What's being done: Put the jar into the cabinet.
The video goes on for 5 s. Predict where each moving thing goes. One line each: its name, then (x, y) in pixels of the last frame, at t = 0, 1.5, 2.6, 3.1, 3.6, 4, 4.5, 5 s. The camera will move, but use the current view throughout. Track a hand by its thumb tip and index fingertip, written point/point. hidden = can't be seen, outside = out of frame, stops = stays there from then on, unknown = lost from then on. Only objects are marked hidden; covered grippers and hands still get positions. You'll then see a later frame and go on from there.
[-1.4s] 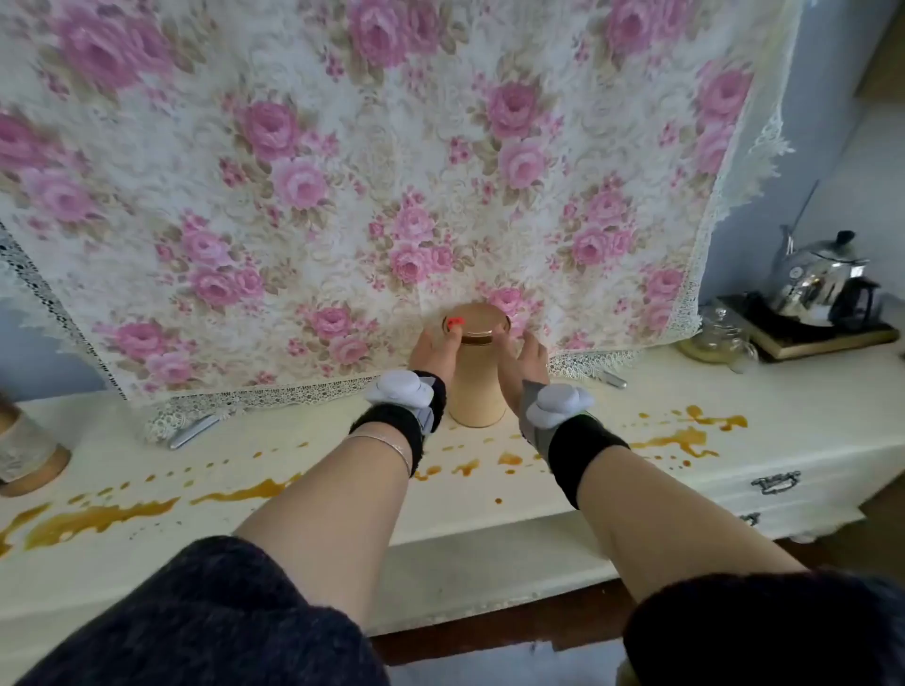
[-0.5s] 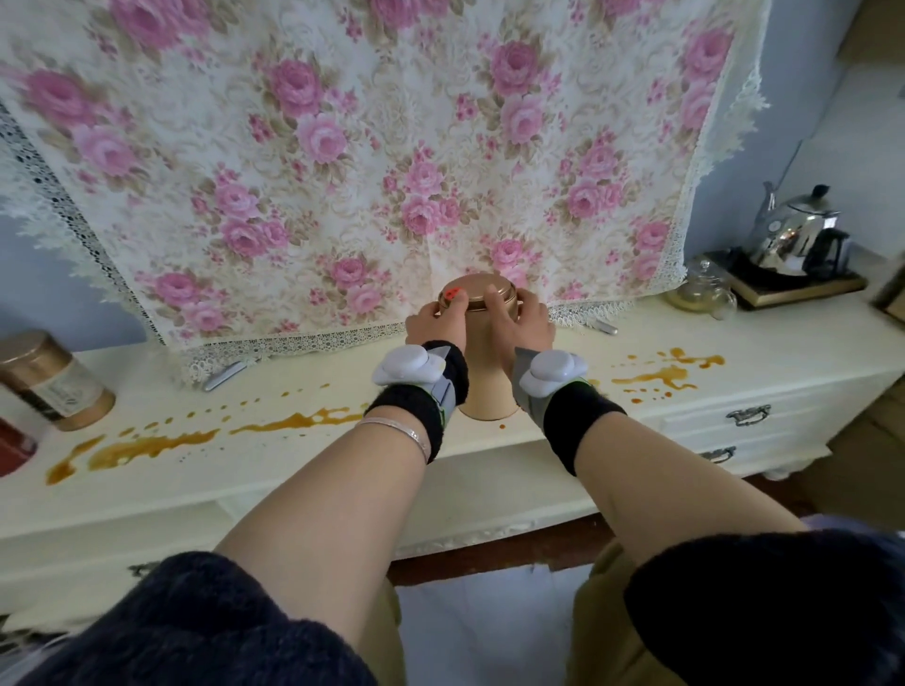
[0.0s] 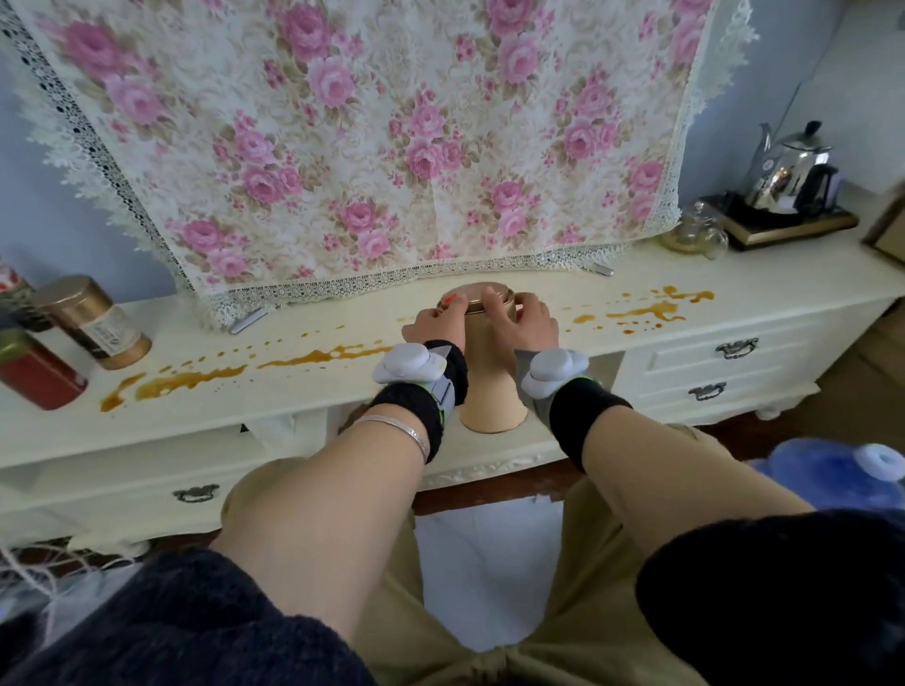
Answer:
beige jar with copper lid: (486, 362) (562, 395) (567, 389) stops
left hand: (460, 294)/(453, 322) (552, 412)/(542, 391) (548, 428)/(555, 408) (457, 396)/(472, 386) (293, 384)/(307, 369) (149, 360)/(154, 346) (78, 311)/(38, 320) (73, 295)/(42, 307)
right hand: (487, 292)/(509, 302) (571, 396)/(584, 386) (577, 395)/(579, 404) (477, 354)/(476, 385) (311, 339)/(318, 369) (169, 326)/(180, 345) (97, 297)/(126, 290) (71, 284)/(81, 290)

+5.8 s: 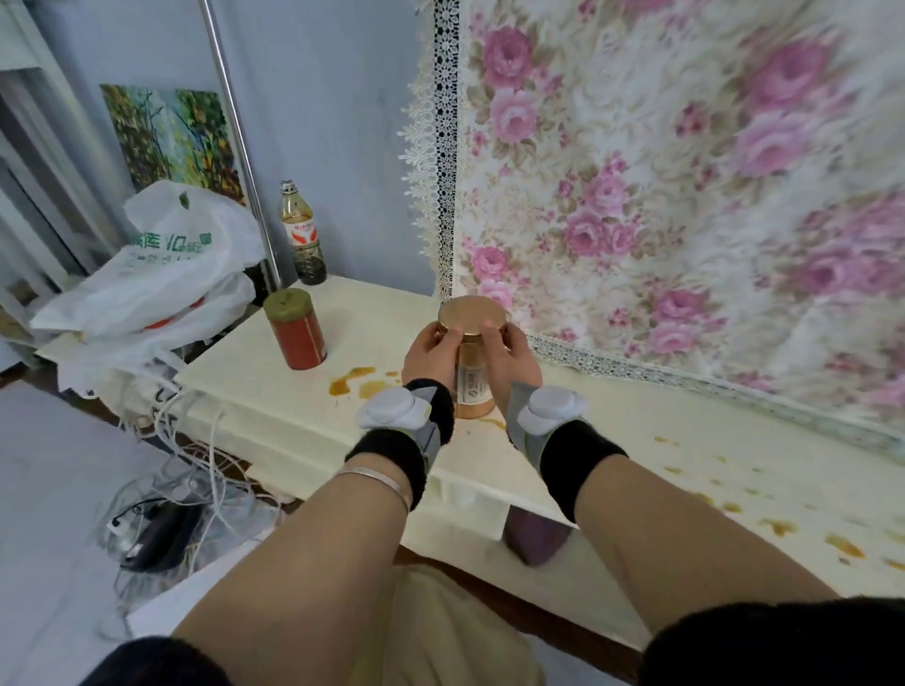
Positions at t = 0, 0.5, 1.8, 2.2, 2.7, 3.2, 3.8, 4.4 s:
gold tin with white label: (472, 358) (656, 450) outside (773, 639) (762, 625) (770, 623) stops
left hand: (465, 328)/(458, 320) (652, 408)/(654, 422) (792, 667)/(779, 654) (765, 639)/(762, 618) (759, 625)/(759, 601) (768, 628)/(744, 586) (728, 622)/(735, 621) (431, 454)/(448, 453)
right hand: (489, 323)/(493, 320) (714, 414)/(705, 409) outside/(842, 683) (830, 657)/(831, 652) (797, 624)/(801, 615) (809, 632)/(818, 630) (757, 608)/(732, 618) (456, 432)/(450, 448)

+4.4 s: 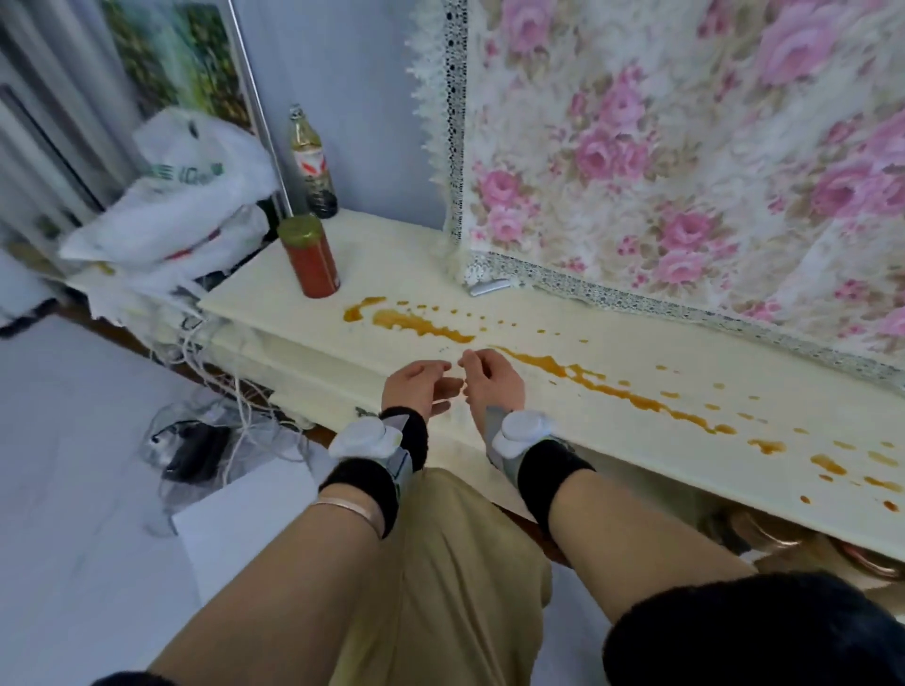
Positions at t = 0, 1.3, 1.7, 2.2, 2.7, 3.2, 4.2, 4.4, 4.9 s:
red tin with green lid: (310, 257) (303, 249) (310, 245) (451, 288) (681, 378) (832, 512) (713, 543) (708, 525) (704, 521)
left hand: (440, 368)/(456, 370) (290, 236)/(291, 242) (301, 233)/(305, 237) (448, 267)/(446, 272) (682, 341)/(664, 352) (856, 454)/(790, 463) (700, 553)/(697, 538) (693, 539)/(696, 522) (681, 519)/(689, 524)
right hand: (464, 351)/(458, 366) (297, 229)/(310, 241) (301, 226)/(311, 236) (453, 263)/(461, 263) (699, 342)/(700, 336) (869, 463)/(846, 466) (717, 549)/(724, 543) (705, 531)/(715, 522) (700, 520)/(701, 512)

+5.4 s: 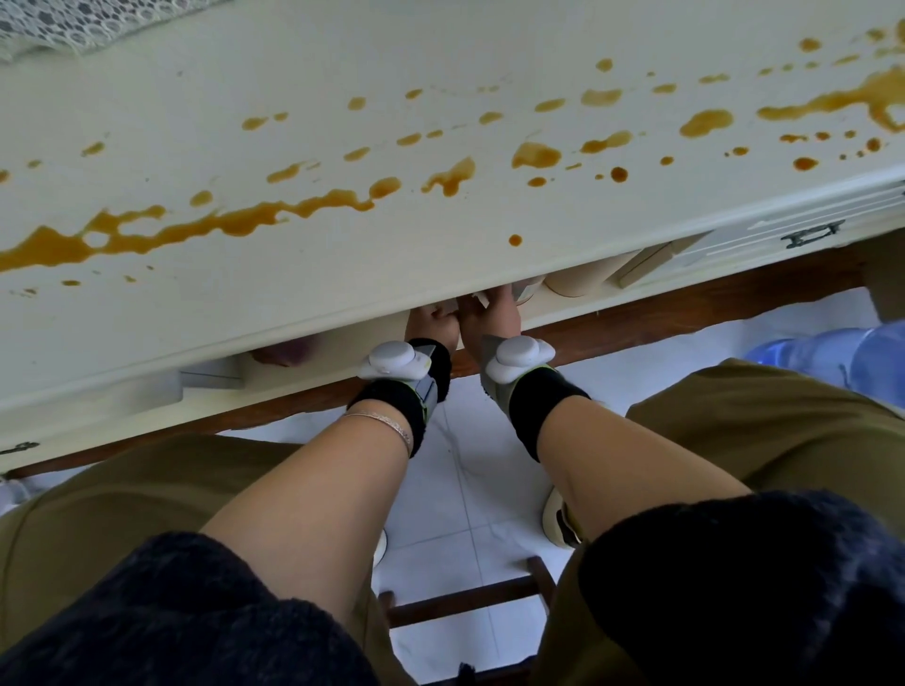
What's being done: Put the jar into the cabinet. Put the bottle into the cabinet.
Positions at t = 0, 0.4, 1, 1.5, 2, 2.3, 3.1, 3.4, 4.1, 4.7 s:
left hand: (450, 317)/(466, 306) (449, 332)/(434, 297) (314, 396)/(332, 371) outside outside unknown
right hand: (467, 294)/(480, 270) (466, 309)/(480, 285) (313, 362)/(324, 365) outside unknown

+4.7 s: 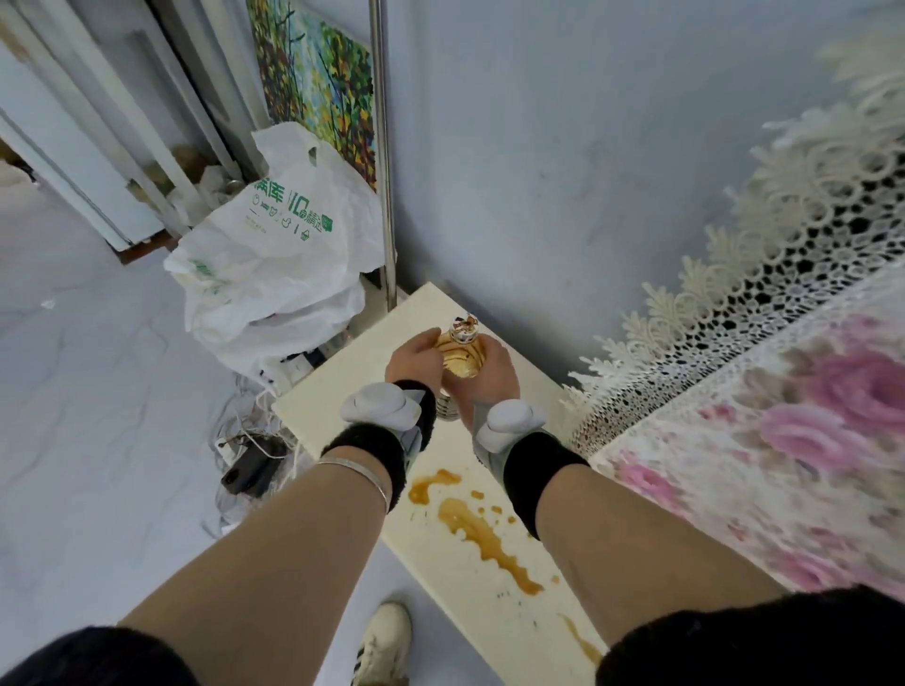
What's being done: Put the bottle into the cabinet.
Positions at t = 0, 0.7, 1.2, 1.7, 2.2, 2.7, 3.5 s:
plastic bottle with red and white label: (457, 365) (485, 405) (600, 536) outside outside outside outside
left hand: (437, 358)/(444, 334) (464, 432)/(481, 419) (578, 633)/(606, 613) outside outside outside outside
right hand: (430, 367)/(457, 345) (467, 472)/(491, 440) outside/(638, 650) outside outside outside outside

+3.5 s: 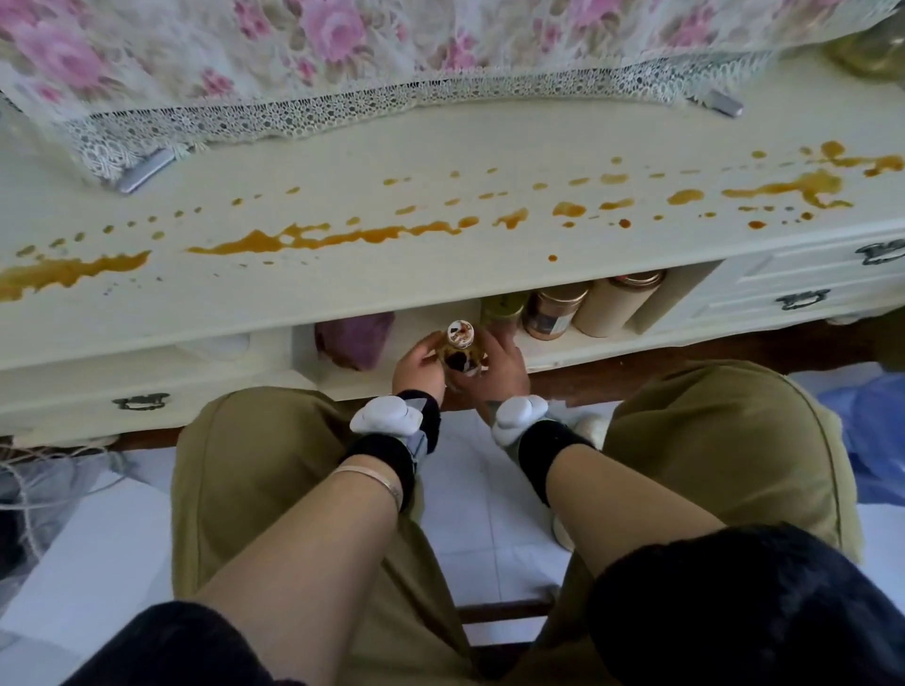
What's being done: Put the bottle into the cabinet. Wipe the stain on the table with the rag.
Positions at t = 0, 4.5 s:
plastic bottle with red and white label: (461, 356) (424, 332)
purple rag: (353, 339) (306, 399)
left hand: (437, 365)/(450, 335) (271, 416)/(280, 409)
right hand: (447, 371)/(471, 330) (291, 378)/(321, 366)

